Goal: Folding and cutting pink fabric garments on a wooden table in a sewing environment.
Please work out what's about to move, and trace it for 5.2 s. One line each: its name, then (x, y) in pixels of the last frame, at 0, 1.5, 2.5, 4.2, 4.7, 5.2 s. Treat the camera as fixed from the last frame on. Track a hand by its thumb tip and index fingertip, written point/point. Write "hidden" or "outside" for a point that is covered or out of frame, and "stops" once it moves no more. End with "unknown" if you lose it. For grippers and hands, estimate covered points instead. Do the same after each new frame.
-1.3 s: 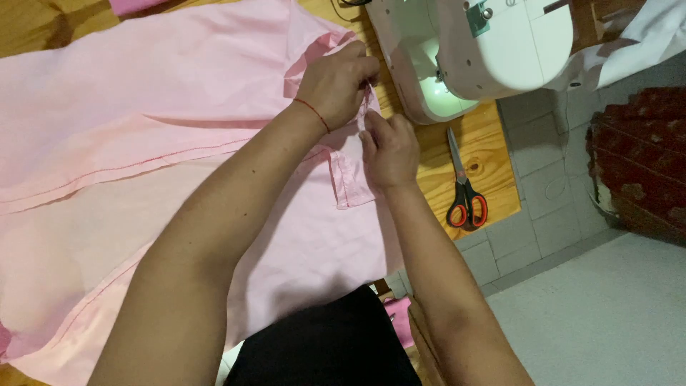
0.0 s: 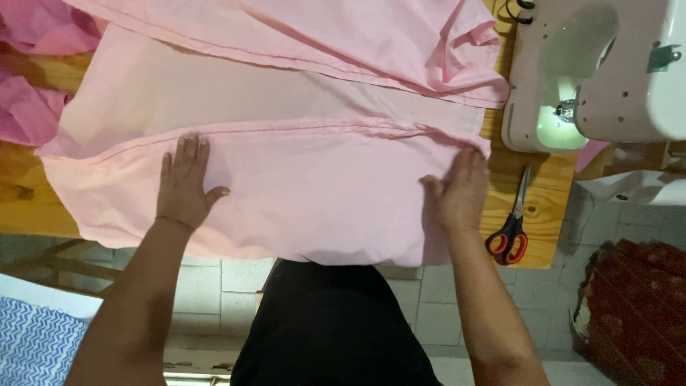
light pink garment: (289, 134) (255, 112) (251, 93) (243, 63) (268, 89) (281, 73)
left hand: (231, 188)/(206, 140) (4, 136)/(5, 111) (37, 6)/outside unknown
right hand: (424, 178)/(465, 148) (349, 205)/(367, 174) (331, 134)/(339, 108) (302, 85)/(297, 76) (491, 80)/(491, 66) (538, 53)/(556, 39)

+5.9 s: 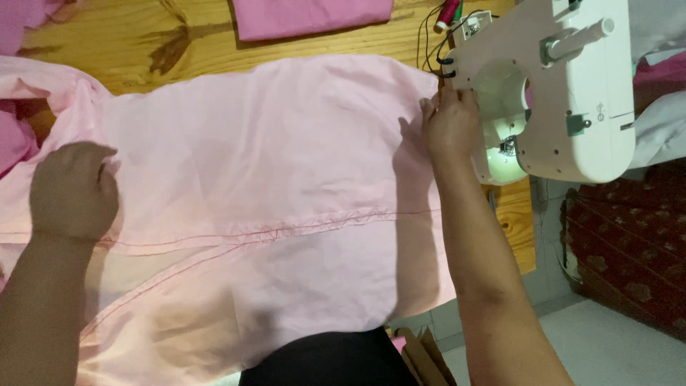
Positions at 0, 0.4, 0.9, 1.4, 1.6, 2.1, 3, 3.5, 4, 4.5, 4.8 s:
light pink garment: (247, 214) (256, 206) (252, 203) (247, 196) (240, 211) (246, 211) (244, 215) (237, 220) (246, 240) (218, 223) (184, 236)
left hand: (108, 169)/(114, 153) (164, 98)/(170, 77) (126, 109)/(127, 104) (147, 104)/(142, 73) (254, 183)/(252, 167) (266, 242)/(264, 241) (282, 254)/(286, 242) (292, 245)/(289, 246) (81, 188)/(69, 178) (15, 179)/outside outside
right hand: (428, 101)/(445, 86) (408, 121)/(417, 116) (423, 87)/(427, 58) (405, 105)/(407, 93) (389, 200)/(393, 189) (422, 217)/(416, 212) (436, 150)/(435, 141) (414, 74)/(422, 66) (308, 147)/(332, 103) (179, 212)/(182, 163) (183, 208)/(184, 164)

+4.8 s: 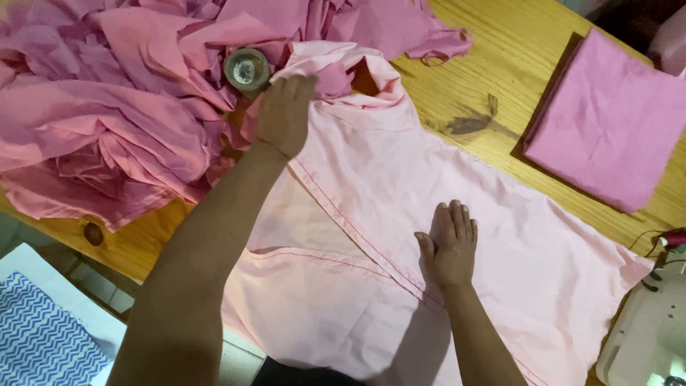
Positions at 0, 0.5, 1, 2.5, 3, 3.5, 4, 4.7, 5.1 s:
light pink garment: (402, 252) (401, 250) (402, 268) (386, 295) (392, 318) (433, 302) (413, 256) (408, 264) (410, 254)
left hand: (302, 97)/(315, 78) (314, 123)/(317, 92) (233, 213)/(228, 195) (245, 346)/(229, 339) outside (159, 205)/(182, 205) (164, 272)/(192, 261) (379, 286)/(382, 283) (408, 285)/(413, 285)
right hand: (419, 233)/(443, 205) (416, 232)/(443, 205) (435, 263)/(459, 234) outside outside outside outside (429, 312)/(425, 310) (454, 310)/(452, 308)

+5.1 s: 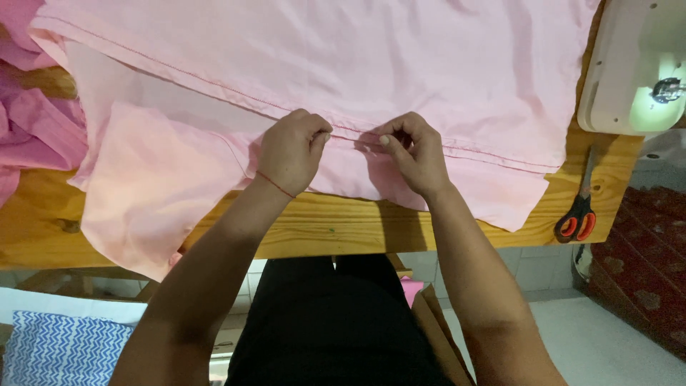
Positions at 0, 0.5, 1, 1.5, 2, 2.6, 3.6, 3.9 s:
light pink garment: (316, 102) (315, 95) (327, 92) (334, 100) (336, 98) (344, 94) (342, 96) (346, 105)
red and black scissors: (581, 200) (581, 200) (581, 200) (594, 189) (541, 183) (438, 138) (439, 144) (575, 210)
left hand: (324, 137)/(329, 133) (355, 139)/(351, 140) (350, 131)/(354, 138) (344, 136)/(355, 147) (359, 138)/(360, 135) (358, 138)/(359, 134) (354, 134)/(354, 133) (391, 265)/(389, 269)
right hand: (381, 136)/(380, 135) (470, 220)/(466, 240) (602, 207)/(625, 194) (592, 190)/(610, 178) (539, 189)/(533, 174) (399, 136)/(396, 134) (404, 134)/(396, 135) (579, 192)/(583, 175)

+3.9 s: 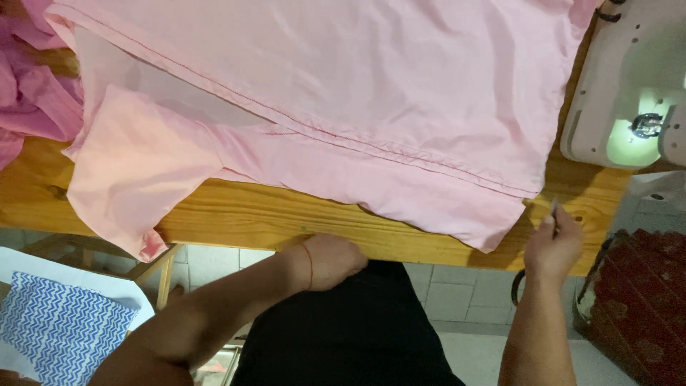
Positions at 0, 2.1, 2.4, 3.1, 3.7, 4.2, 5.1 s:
light pink garment: (322, 107) (316, 77) (340, 73) (297, 75) (285, 75) (296, 69) (295, 77)
red and black scissors: (544, 236) (564, 219) stops
left hand: (350, 267)/(347, 271) outside unknown
right hand: (548, 217)/(554, 200) (521, 117)/(517, 107) (505, 118)/(509, 101) (395, 203)/(439, 196) (398, 208)/(418, 206) (397, 204)/(437, 195) (394, 207)/(436, 203)

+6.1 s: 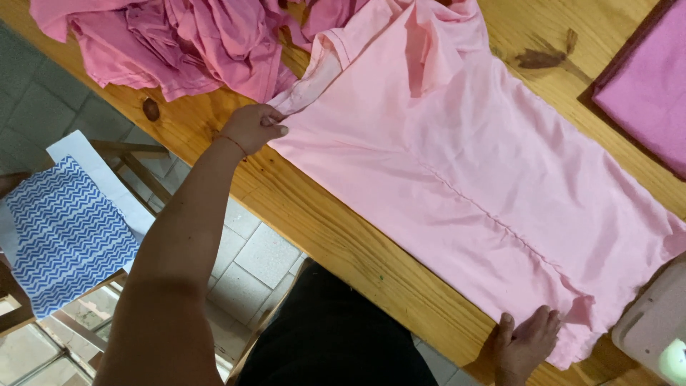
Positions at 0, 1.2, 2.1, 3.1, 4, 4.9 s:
light pink garment: (472, 172) (442, 189) (473, 198) (467, 200) (455, 191) (449, 187)
right hand: (507, 312)/(539, 313) (511, 343)/(551, 337) (594, 349)/(611, 343) (593, 324)/(591, 328) (602, 323)/(604, 326) (457, 181)/(472, 166)

